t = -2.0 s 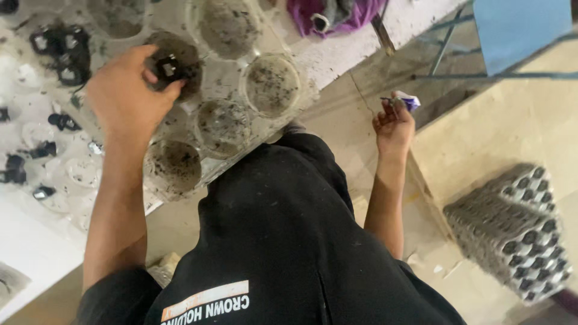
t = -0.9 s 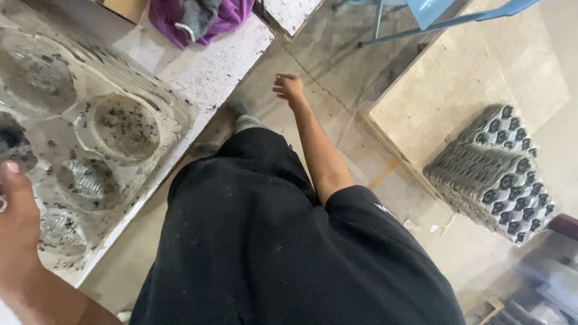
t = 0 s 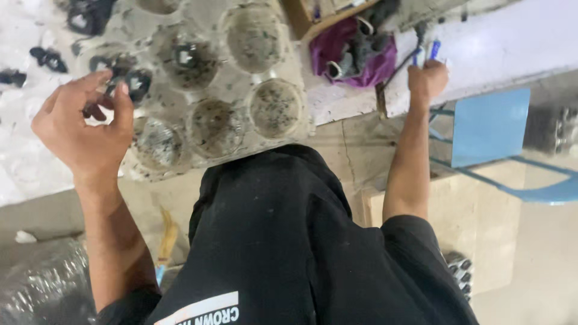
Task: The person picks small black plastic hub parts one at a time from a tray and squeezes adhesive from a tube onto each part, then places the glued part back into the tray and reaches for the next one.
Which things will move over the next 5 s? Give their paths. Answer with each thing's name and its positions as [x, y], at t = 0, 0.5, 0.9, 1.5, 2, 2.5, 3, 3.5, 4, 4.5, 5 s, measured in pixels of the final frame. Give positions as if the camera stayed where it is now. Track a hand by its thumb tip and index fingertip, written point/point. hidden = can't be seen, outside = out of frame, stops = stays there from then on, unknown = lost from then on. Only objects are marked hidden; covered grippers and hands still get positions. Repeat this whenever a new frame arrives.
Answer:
adhesive tube with green band and nozzle: [433, 52] [430, 66] [339, 27] [260, 91] [160, 142] [149, 138] [149, 132] [146, 135] [144, 138] [156, 139] [155, 136]
small black plastic hub part: hidden [64, 97] [63, 98] [23, 87] [13, 117] [22, 112] [47, 103] [51, 102] [61, 102] [65, 122] [69, 124]
left hand: [112, 95]/[104, 91] outside [72, 110]/[56, 94] [56, 90]/[23, 74] [62, 127]/[3, 89] [64, 123]/[16, 82] [86, 117]/[48, 74] [91, 118]/[53, 77] [99, 115]/[67, 77] [89, 135]/[83, 97] [83, 134]/[96, 101]
right hand: [413, 58]/[426, 60] [437, 67]/[437, 54] [337, 61]/[348, 37] [261, 112]/[275, 89] [157, 158]/[166, 156] [158, 146]/[147, 164] [159, 139]/[143, 156] [154, 140]/[139, 159] [152, 144]/[138, 162] [159, 146]/[158, 167] [161, 142]/[153, 162]

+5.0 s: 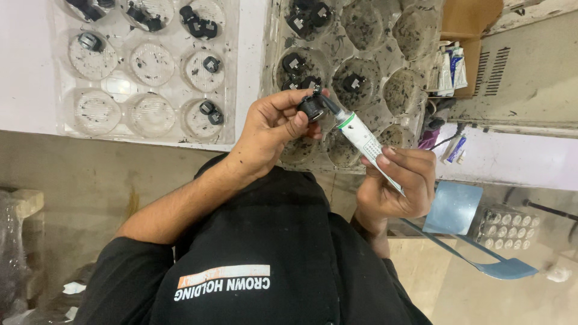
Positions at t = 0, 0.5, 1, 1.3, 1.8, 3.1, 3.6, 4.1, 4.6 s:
adhesive tube with green band and nozzle: [363, 140] [366, 140] [448, 171] [437, 178] [433, 171] [439, 127] [413, 110] [424, 110] [422, 111]
small black plastic hub part: [312, 107] [316, 106] [355, 87] [361, 100] stops
small black plastic hub part: [211, 64] [211, 64] [211, 64] [211, 64] [211, 64] [211, 64] [211, 64] [207, 67] [202, 58]
left hand: [306, 116]/[318, 95] [306, 111]/[324, 96] [340, 93]/[353, 74] [347, 102]/[361, 94] [339, 91]/[357, 74] [189, 107]/[186, 91] [203, 86]/[201, 68] [215, 66]/[210, 56] [213, 56]/[205, 45]
right hand: [366, 147]/[381, 162] [369, 150]/[386, 159] [447, 180]/[465, 190] [436, 189]/[454, 196] [431, 182]/[450, 187] [453, 139]/[463, 130] [426, 123]/[439, 113] [428, 129]/[442, 119] [427, 124]/[441, 117]

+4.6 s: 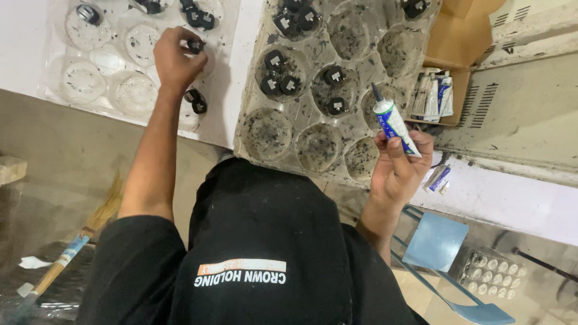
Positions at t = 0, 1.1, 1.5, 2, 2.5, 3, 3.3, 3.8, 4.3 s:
adhesive tube with green band and nozzle: [395, 125] [358, 118] [356, 105] [357, 106] [367, 111] [363, 118] [359, 121] [406, 106] [418, 115]
small black plastic hub part: [193, 46] [307, 67] [311, 57] [312, 58] [321, 77] [320, 86] [317, 89] [314, 74] [322, 93]
left hand: [205, 47]/[199, 35] [303, 83]/[308, 48] [311, 78]/[316, 40] [312, 78]/[317, 42] [313, 82]/[322, 66] [310, 88]/[324, 81] [307, 88]/[324, 81] [313, 87]/[312, 61] [318, 102]/[309, 82]
right hand: [398, 139]/[413, 134] [365, 130]/[379, 145] [366, 121]/[375, 132] [369, 124]/[375, 135] [372, 124]/[383, 140] [370, 130]/[379, 147] [368, 133]/[377, 150] [415, 127]/[425, 122] [418, 140]/[428, 132]

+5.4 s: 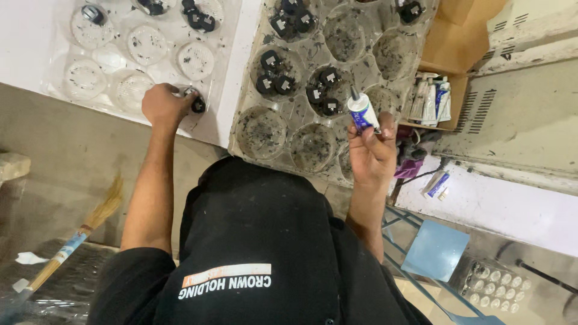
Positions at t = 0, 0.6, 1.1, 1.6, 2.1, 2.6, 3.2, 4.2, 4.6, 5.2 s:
adhesive tube with green band and nozzle: [363, 114] [382, 104] [387, 125] [377, 120] [374, 120] [385, 121] [379, 117] [417, 129] [414, 117] [390, 100]
small black plastic hub part: [188, 94] [216, 40] [337, 66] [335, 67] [331, 66] [342, 82] [343, 80] [346, 20] stops
left hand: [196, 94]/[177, 90] [227, 59]/[204, 29] [323, 78]/[343, 42] [322, 81]/[339, 47] [321, 83]/[334, 47] [334, 94]/[341, 68] [329, 86]/[345, 71] [329, 29]/[340, 8] unknown
right hand: [371, 131]/[386, 134] [385, 121]/[408, 133] [387, 134]/[407, 163] [383, 127]/[398, 162] [383, 130]/[396, 164] [389, 128]/[402, 164] [385, 127]/[398, 161] [415, 140]/[429, 164] [416, 128]/[426, 153] [398, 114]/[413, 129]

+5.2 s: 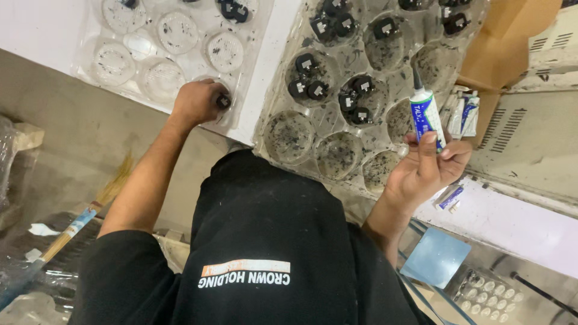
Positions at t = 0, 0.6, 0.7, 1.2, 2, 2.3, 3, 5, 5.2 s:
adhesive tube with green band and nozzle: [426, 118] [429, 132] [427, 135] [416, 151] [408, 145] [406, 146] [411, 149] [390, 157] [383, 161]
small black plastic hub part: [222, 101] [278, 59] [329, 70] [384, 89] [378, 87] [373, 92] [376, 109] [392, 57] [392, 57]
left hand: [218, 106]/[223, 94] [285, 75]/[266, 40] [328, 84]/[321, 48] [373, 104]/[393, 66] [369, 104]/[384, 69] [369, 106]/[379, 73] [364, 114]/[378, 97] outside [187, 10]/[204, 1]
right hand: [434, 134]/[446, 150] [425, 145]/[448, 166] [424, 145]/[444, 172] [413, 158]/[430, 190] [412, 155]/[421, 190] [411, 156]/[421, 188] [414, 157]/[423, 193] [389, 165]/[403, 188] [382, 169]/[395, 193]

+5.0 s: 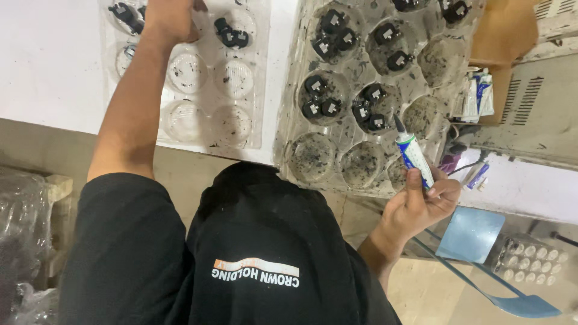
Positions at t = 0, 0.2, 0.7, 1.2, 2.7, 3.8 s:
adhesive tube with green band and nozzle: [415, 159] [409, 164] [405, 148] [414, 126] [380, 139] [387, 143]
small black plastic hub part: hidden [195, 36] [207, 13] [338, 74] [334, 77] [338, 101]
left hand: [199, 28]/[199, 12] [188, 48]/[202, 37] [210, 26]/[207, 8] [346, 88]/[329, 63] [336, 98]/[342, 59] [335, 109]/[349, 95]
right hand: [415, 168]/[433, 187] [409, 172]/[426, 194] [406, 161]/[424, 180] [410, 137]/[431, 167] [386, 144]/[397, 184] [390, 148]/[406, 185]

